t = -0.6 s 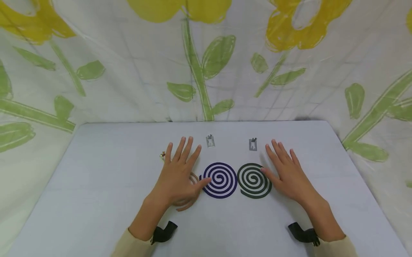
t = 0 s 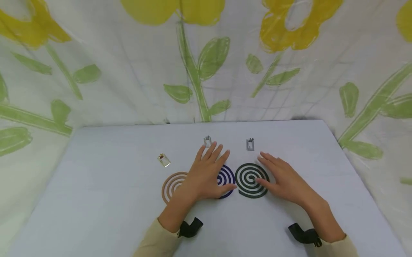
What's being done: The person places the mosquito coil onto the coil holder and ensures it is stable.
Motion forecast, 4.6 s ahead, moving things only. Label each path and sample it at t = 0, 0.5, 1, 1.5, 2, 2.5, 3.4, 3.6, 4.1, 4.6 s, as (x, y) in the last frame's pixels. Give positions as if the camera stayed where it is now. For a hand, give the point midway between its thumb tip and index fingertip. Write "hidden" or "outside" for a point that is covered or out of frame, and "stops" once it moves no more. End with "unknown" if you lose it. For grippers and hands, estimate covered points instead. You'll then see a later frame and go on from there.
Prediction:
green mosquito coil: (252, 181) (252, 181) (252, 181) (252, 181) (252, 181) (252, 181) (252, 180) (252, 180) (252, 177) (252, 171)
right hand: (255, 171) (256, 173) (255, 178) (257, 182) (257, 181) (257, 182) (256, 181) (256, 181) (255, 179) (256, 173)

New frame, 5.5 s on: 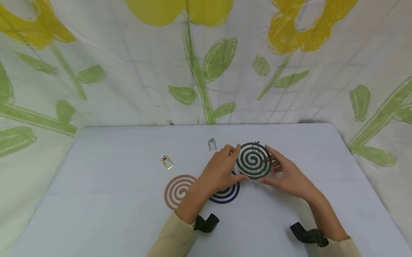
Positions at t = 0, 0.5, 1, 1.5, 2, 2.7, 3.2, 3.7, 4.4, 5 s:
green mosquito coil: (254, 161) (257, 152) (258, 147) (259, 140) (261, 141) stops
left hand: (242, 162) (245, 152) (246, 147) (246, 138) (249, 135) (248, 135) stops
right hand: (259, 164) (262, 147) (263, 141) (264, 135) stops

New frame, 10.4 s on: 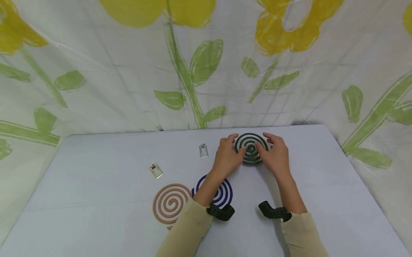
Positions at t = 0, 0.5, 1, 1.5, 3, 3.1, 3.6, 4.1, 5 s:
left hand: (239, 141) (237, 139) (226, 146) (206, 163) (200, 190) (200, 191) stops
right hand: (258, 139) (259, 135) (251, 135) (232, 148) (219, 191) stops

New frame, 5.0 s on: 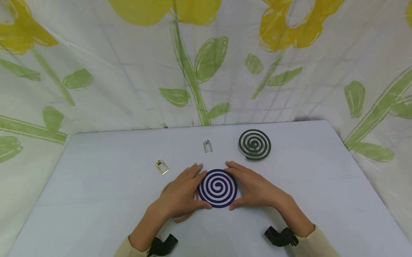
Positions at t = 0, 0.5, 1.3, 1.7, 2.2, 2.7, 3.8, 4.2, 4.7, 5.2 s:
purple mosquito coil: (218, 188) (218, 189) (217, 186) (217, 182) (215, 178) (214, 174) (209, 160) (207, 154) (206, 144) (205, 136)
left hand: (206, 189) (208, 189) (205, 188) (205, 184) (202, 179) (201, 175) (196, 161) (193, 156) (192, 139) (192, 133)
right hand: (225, 189) (225, 188) (223, 185) (224, 183) (223, 178) (223, 175) (219, 161) (215, 149) (211, 137) (213, 127)

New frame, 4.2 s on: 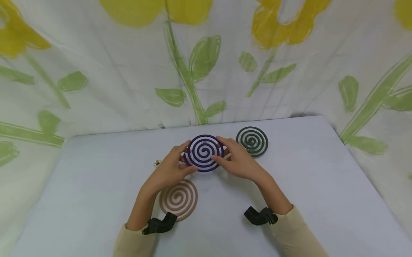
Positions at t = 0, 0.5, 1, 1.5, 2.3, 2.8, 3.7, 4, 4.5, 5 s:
purple mosquito coil: (205, 153) (203, 143) (202, 135) (205, 136) (202, 136) (204, 138) stops
left hand: (190, 156) (189, 139) (189, 132) (192, 131) (190, 131) (193, 133) (194, 135) stops
right hand: (212, 148) (208, 136) (210, 126) (208, 126) (204, 127) (206, 128) (207, 131) stops

